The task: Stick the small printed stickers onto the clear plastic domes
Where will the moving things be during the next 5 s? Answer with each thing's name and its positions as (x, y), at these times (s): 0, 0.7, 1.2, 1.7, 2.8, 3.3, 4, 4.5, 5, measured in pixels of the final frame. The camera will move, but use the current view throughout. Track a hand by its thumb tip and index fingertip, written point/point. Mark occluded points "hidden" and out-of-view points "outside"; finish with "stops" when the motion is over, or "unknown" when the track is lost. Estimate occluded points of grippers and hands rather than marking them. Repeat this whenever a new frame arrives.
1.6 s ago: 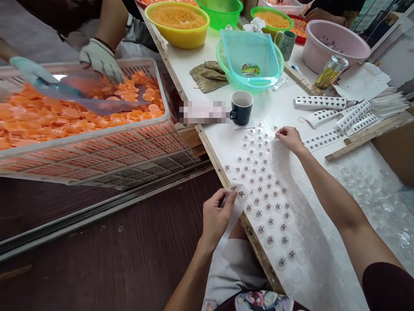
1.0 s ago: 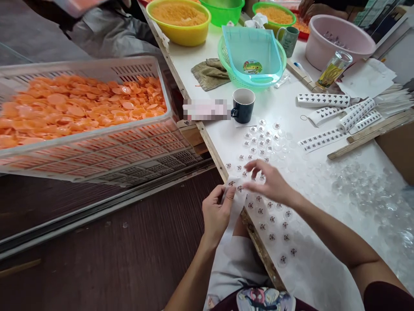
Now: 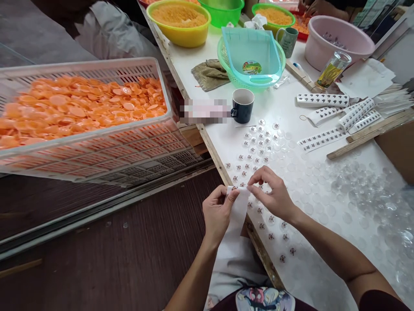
nearly empty white sticker backing strip: (237, 210) (236, 202) (235, 200) (234, 201) hidden hidden hidden hidden hidden
left hand: (238, 190)/(233, 201) (235, 189)/(230, 201) (233, 189)/(229, 201) (233, 189)/(229, 202) outside (375, 310)/(377, 305) (302, 124)/(302, 123) (308, 125)/(312, 123) (309, 125)/(310, 123)
right hand: (247, 186)/(248, 186) (286, 128)/(290, 118) (285, 126)/(286, 117) (288, 135)/(288, 135) unknown

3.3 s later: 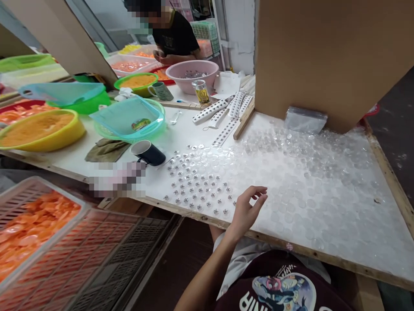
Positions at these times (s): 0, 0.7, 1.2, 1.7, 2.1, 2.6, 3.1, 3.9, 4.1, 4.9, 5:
stack of printed sticker strips: (219, 117) (219, 117) (216, 121) (213, 120) (213, 121) (214, 114) (213, 117) (212, 124) stops
left hand: (265, 195)/(268, 192) (201, 135)/(202, 134) (211, 132)/(213, 128) (211, 131)/(213, 129) (212, 132)/(213, 128) (213, 131)/(214, 126) (215, 120)/(215, 128) (209, 123)/(207, 126) (211, 119)/(209, 124) (206, 122)/(203, 127) (205, 124)/(201, 127)

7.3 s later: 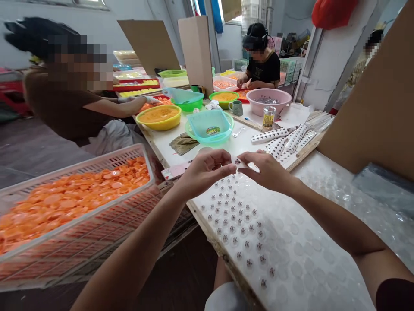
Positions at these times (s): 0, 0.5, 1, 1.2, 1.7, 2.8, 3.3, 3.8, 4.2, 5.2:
full strip of printed stickers: (235, 164) (229, 264) (203, 283) (185, 291) (189, 265) (199, 247) (175, 237) (191, 271) (201, 264) (200, 266)
left hand: (239, 168)/(231, 170) (208, 195)/(205, 195) (196, 209)/(193, 211) (183, 227)/(181, 224) (185, 231)/(183, 229) (187, 215)/(190, 213) (186, 269)/(175, 250) (180, 262)/(185, 262) (194, 251)/(199, 256) (196, 254)/(200, 264)
right hand: (234, 171)/(235, 167) (206, 205)/(215, 202) (255, 178)/(256, 177) (258, 177)/(260, 178) (248, 171)/(249, 165) (195, 243)/(208, 242) (183, 238)/(190, 207) (190, 256)/(191, 254) (202, 250)/(203, 248) (194, 245)/(191, 232)

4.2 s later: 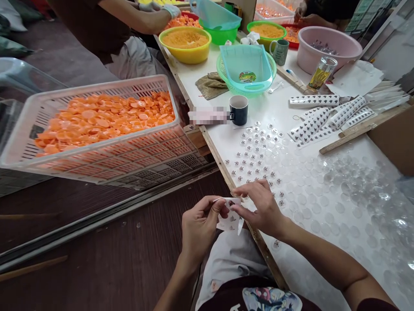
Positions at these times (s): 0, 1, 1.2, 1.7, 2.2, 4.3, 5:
full strip of printed stickers: (230, 214) (229, 217) (230, 215) (209, 214) (210, 215) (216, 210) (225, 203)
left hand: (222, 201)/(226, 206) (224, 204)/(226, 212) (219, 204)/(220, 214) (187, 197)/(185, 211) (192, 196)/(188, 212) (223, 189)/(225, 190) (221, 188)/(223, 196)
right hand: (232, 203)/(232, 201) (226, 197)/(224, 184) (252, 164)/(257, 150) (279, 143)/(280, 134) (280, 142)/(280, 133) (213, 200)/(212, 194) (229, 185)/(230, 188)

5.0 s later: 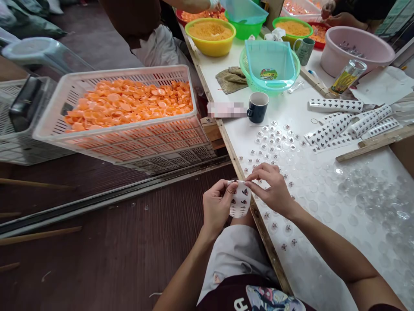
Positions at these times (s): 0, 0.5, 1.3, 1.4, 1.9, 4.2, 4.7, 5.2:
full strip of printed stickers: (240, 199) (246, 198) (237, 199) (237, 198) (236, 199) (225, 251) (235, 242) (259, 231)
left hand: (237, 183)/(237, 191) (244, 189)/(244, 194) (235, 187)/(235, 193) (235, 187)/(235, 194) (233, 189)/(234, 195) (222, 239)/(217, 242) (233, 230)/(228, 234) (253, 220)/(247, 233)
right hand: (246, 181)/(247, 184) (254, 169)/(255, 160) (288, 142)/(283, 134) (287, 141)/(284, 132) (285, 150)/(284, 153) unknown

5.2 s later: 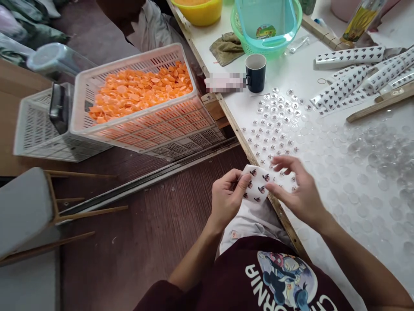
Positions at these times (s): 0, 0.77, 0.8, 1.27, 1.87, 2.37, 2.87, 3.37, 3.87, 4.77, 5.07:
full strip of printed stickers: (257, 184) (258, 179) (259, 178) (258, 176) (256, 174) (254, 173) (253, 173) (256, 177) (261, 178) (254, 174) (255, 173)
left hand: (251, 174)/(247, 187) (256, 167)/(256, 174) (256, 166)/(256, 174) (252, 165)/(253, 170) (251, 164)/(251, 170) (248, 163)/(250, 169) (246, 161)/(248, 169) (253, 161)/(254, 168) (258, 166)/(257, 172) (251, 163)/(251, 169) (251, 162)/(251, 169)

